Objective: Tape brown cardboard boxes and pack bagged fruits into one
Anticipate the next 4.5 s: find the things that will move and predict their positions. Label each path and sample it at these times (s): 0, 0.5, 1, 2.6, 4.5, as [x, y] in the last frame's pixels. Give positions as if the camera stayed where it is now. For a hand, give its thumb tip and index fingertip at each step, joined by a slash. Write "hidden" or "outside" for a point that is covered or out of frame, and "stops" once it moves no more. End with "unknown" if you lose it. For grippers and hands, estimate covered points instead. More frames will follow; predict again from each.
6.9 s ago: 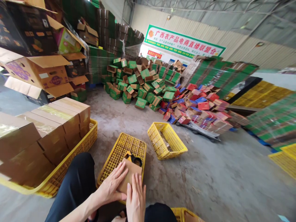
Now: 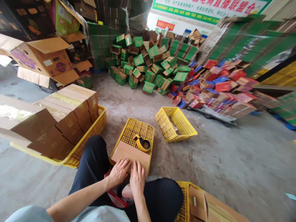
brown cardboard box: [131, 158] [131, 159] [131, 159] [131, 158] [131, 133]
left hand: [126, 174]/[132, 162] [122, 173]/[129, 161] [124, 174]/[132, 163] [123, 161]/[124, 151] [110, 125]/[113, 119]
right hand: [133, 170]/[134, 161] [134, 172]/[134, 165] [129, 172]/[132, 163] [134, 159]/[138, 152] [149, 145]/[144, 143]

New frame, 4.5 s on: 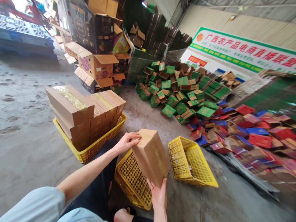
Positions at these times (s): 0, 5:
brown cardboard box: [151, 155] [80, 101]
left hand: [139, 141]/[141, 136] [52, 95]/[65, 98]

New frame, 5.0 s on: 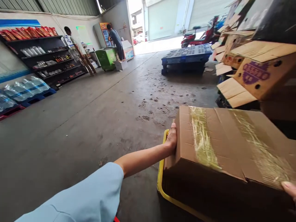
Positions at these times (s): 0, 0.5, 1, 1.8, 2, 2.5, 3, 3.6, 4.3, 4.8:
brown cardboard box: [206, 151] [204, 154] [202, 157] [184, 150] stops

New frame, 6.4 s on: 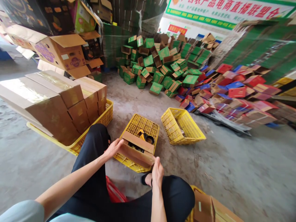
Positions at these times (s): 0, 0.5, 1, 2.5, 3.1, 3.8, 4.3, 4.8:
left hand: [123, 141]/[123, 142] [121, 164]/[123, 150] [120, 165]/[124, 149] [130, 144]/[130, 139] [123, 141]/[132, 134] [129, 142]/[130, 133] [125, 141]/[130, 134] [121, 142]/[130, 132]
right hand: [158, 158]/[152, 158] [139, 162]/[142, 157] [137, 162]/[141, 157] [153, 151]/[154, 139] [156, 154]/[154, 141] [145, 146]/[152, 141] [152, 151]/[154, 142] [152, 152]/[155, 144]

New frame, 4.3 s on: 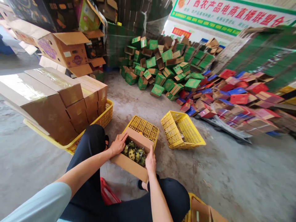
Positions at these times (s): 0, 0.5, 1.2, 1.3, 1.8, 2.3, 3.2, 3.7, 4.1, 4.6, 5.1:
brown cardboard box: [134, 155] [134, 154] [137, 150] stops
bagged green fruit: [141, 157] [141, 157] [141, 157] [141, 157] [141, 154] [152, 150] [142, 155] [142, 150] [143, 152] [140, 150] [144, 152]
bagged green fruit: [132, 153] [132, 153] [132, 153] [132, 153] [132, 153] [132, 153] [132, 153] [132, 153] [132, 151] [132, 148] [132, 146]
left hand: [123, 143]/[129, 136] [119, 144]/[129, 134] [128, 147]/[133, 140] [131, 150]/[136, 144] [135, 148]/[136, 149] [134, 145]/[135, 147] [139, 140]/[142, 142] [142, 138]/[147, 138] [143, 143]/[146, 145] [128, 143]/[134, 144] [131, 141]/[133, 142]
right hand: [150, 155]/[153, 145] [151, 156]/[154, 147] [155, 150]/[156, 144] [154, 150]/[152, 146] [145, 154]/[142, 148] [159, 148]/[157, 148] [145, 148]/[142, 146] [150, 145]/[147, 146] [146, 144]/[143, 140] [145, 146]/[142, 148] [139, 148]/[138, 148]

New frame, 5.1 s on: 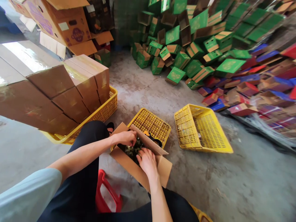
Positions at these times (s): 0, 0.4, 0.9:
bagged green fruit: [134, 147] [138, 138] [137, 136]
left hand: [131, 145]/[133, 146] [137, 132]/[138, 132] [136, 129]/[137, 131]
right hand: [140, 154]/[139, 153] [136, 151]/[131, 148] [148, 152]/[146, 150]

